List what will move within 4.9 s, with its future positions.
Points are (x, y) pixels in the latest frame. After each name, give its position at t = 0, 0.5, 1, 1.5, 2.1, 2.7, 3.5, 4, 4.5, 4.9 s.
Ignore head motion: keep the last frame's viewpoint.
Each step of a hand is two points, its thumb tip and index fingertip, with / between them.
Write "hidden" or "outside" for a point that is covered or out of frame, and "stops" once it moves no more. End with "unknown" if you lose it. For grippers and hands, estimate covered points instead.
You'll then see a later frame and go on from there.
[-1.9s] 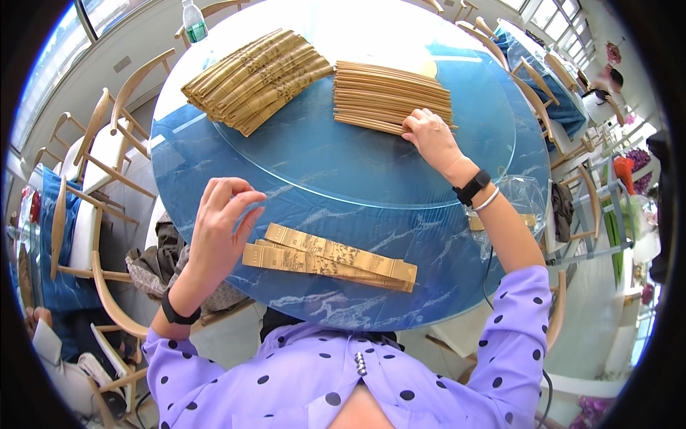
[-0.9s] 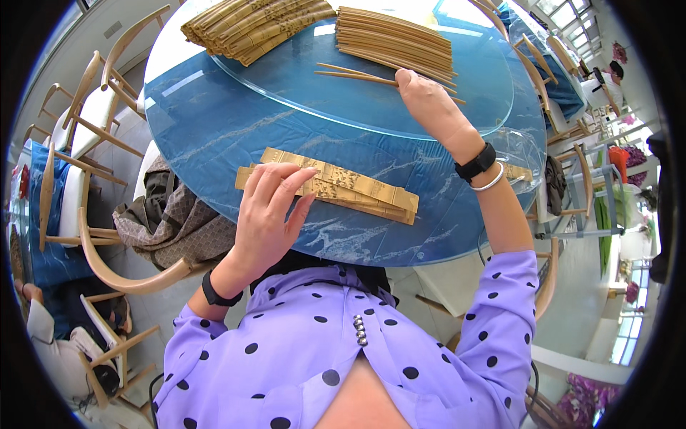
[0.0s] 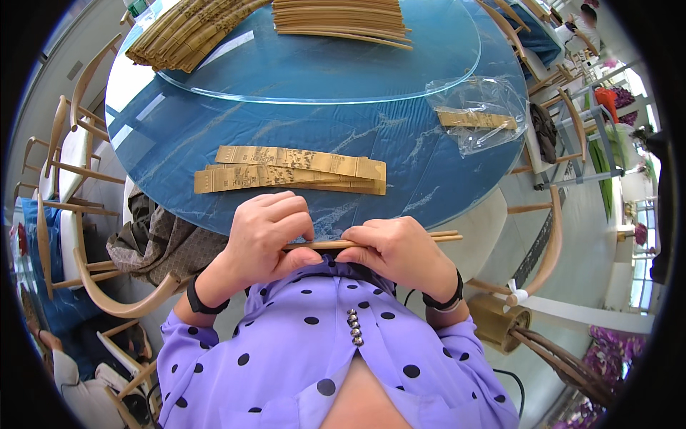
pair of wooden chopsticks: (367, 241) (396, 169) (368, 195) (366, 189) (367, 190) (356, 188) (392, 187) (408, 163) (375, 173) (365, 169)
gold paper chopstick sleeve: (300, 159) (305, 162) (279, 180) (259, 204) (257, 188) (254, 194) (224, 181) (233, 191) (254, 189) (249, 191)
left hand: (329, 248)/(303, 226) (316, 213)/(319, 156) (340, 241)/(334, 198) (342, 253)/(314, 211) (342, 235)/(325, 209) (333, 233)/(315, 205) (305, 201)/(281, 169) (304, 190)/(286, 165) (340, 236)/(315, 185) (334, 247)/(307, 192)
right hand: (344, 257)/(356, 239) (382, 174)/(388, 173) (351, 226)/(350, 217) (338, 229)/(332, 218) (338, 219)/(331, 209) (329, 217)/(330, 210) (374, 196)/(393, 178) (385, 180)/(396, 160) (338, 197)/(326, 198) (324, 213)/(316, 207)

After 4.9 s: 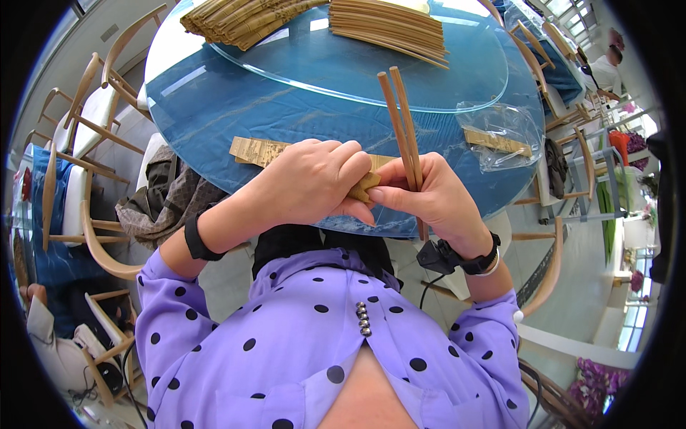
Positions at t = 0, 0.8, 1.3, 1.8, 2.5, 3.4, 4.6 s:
pair of wooden chopsticks: (411, 159) (409, 156) (400, 151) (421, 159) (444, 176) (440, 170) (408, 162)
gold paper chopstick sleeve: (300, 163) (291, 148) (306, 159) (314, 158) (292, 148) (295, 152) (294, 84)
left hand: (370, 226)/(353, 173) (373, 194)/(355, 165) (369, 196)/(351, 167) (369, 193)/(347, 161) (360, 178)/(337, 147) (356, 136)/(349, 137) (351, 111)/(314, 58)
right hand: (371, 191)/(361, 186) (369, 180)/(363, 178) (368, 182)/(358, 178) (385, 179)/(396, 185) (419, 180)/(449, 179) (414, 174)/(446, 176) (393, 160)/(403, 157)

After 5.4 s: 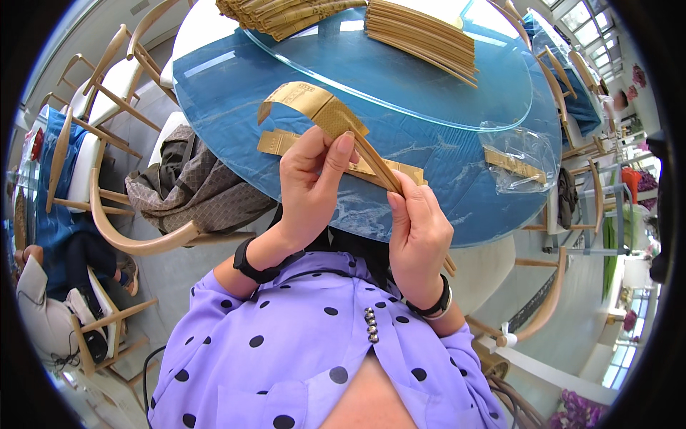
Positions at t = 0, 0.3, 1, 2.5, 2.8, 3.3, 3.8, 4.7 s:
pair of wooden chopsticks: (394, 187) (398, 187) (392, 187) (367, 174) (346, 172) (312, 174) (312, 162) (320, 156)
gold paper chopstick sleeve: (300, 95) (308, 97) (299, 101) (270, 73) (266, 87) (241, 65) (254, 65) (262, 80)
left hand: (347, 143)/(349, 158) (330, 128)/(354, 141) (346, 144)/(348, 163) (318, 122)/(321, 142) (288, 100)/(315, 117) (252, 72)/(282, 92) (268, 77)/(297, 103) (283, 108)/(316, 127)
right hand: (386, 193)/(394, 169) (385, 191)/(394, 169) (379, 189)/(390, 168) (378, 205)/(386, 177) (361, 206)/(366, 176) (347, 263)/(341, 235) (351, 254)/(345, 237) (353, 223)/(348, 218)

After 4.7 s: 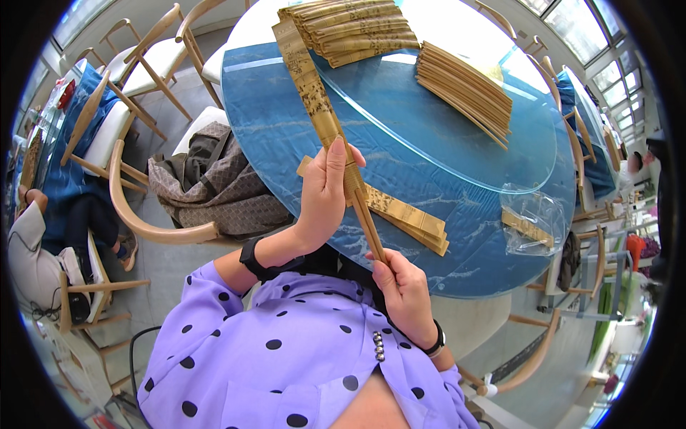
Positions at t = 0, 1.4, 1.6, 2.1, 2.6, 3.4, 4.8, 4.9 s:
pair of wooden chopsticks: (356, 193) (359, 189) (359, 190) (355, 192) (342, 195) hidden hidden hidden
gold paper chopstick sleeve: (319, 109) (336, 147) (337, 146) (337, 158) (332, 162) (340, 176) (380, 48) outside
left hand: (335, 143)/(360, 166) (329, 138)/(344, 160) (322, 135)/(331, 158) (320, 131)/(340, 154) (319, 125)/(339, 153) (332, 130)/(348, 162) (352, 79)/(351, 66) (331, 26)/(328, 13)
right hand: (375, 262)/(370, 256) (388, 257)/(380, 254) (390, 259)/(382, 255) (385, 263)/(381, 249) (360, 285)/(368, 264) (361, 273)/(371, 261) (394, 245)/(399, 229) (418, 244)/(423, 232)

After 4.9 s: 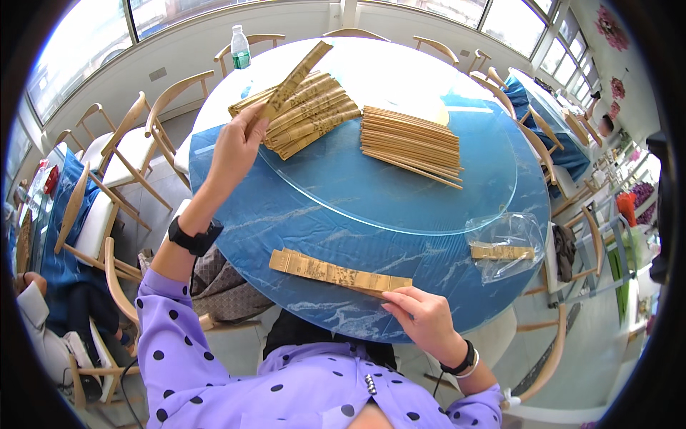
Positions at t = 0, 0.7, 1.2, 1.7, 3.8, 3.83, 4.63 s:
pair of wooden chopsticks: (414, 169) (414, 169) (413, 173) (424, 192) (432, 299) (432, 299) (423, 303)
gold paper chopstick sleeve: (341, 275) (341, 275) (341, 275) (341, 275) (347, 279) (348, 279) (335, 293)
left hand: (271, 125)/(268, 111) (276, 100)/(263, 87) (291, 201)/(287, 171) (355, 300)/(360, 265) (376, 307)/(384, 277) (378, 310)/(387, 278) (390, 323)/(384, 306)
right hand: (388, 305)/(389, 294) (434, 212)/(435, 206) (413, 179)/(417, 170) (426, 198)/(434, 196) (410, 299)/(407, 296) (410, 301)/(405, 297) (396, 316)/(394, 311)

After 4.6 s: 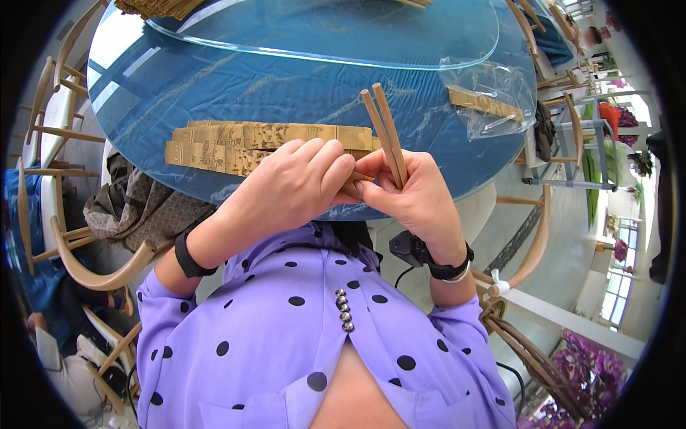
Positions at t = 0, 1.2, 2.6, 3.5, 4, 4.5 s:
pair of wooden chopsticks: (396, 163) (426, 176) (261, 150) (254, 134) (255, 139) (252, 142)
gold paper chopstick sleeve: (263, 164) (246, 146) (114, 85) (120, 58) (128, 65) (130, 71)
left hand: (351, 195)/(337, 172) (333, 180)/(321, 140) (150, 109)/(190, 96) (139, 82)/(196, 88) (147, 87)/(206, 85) (144, 85)/(194, 86)
right hand: (357, 185)/(353, 177) (381, 184)/(409, 169) (311, 176)/(306, 138) (329, 198)/(338, 184) (324, 201)/(336, 187) (324, 207)/(335, 193)

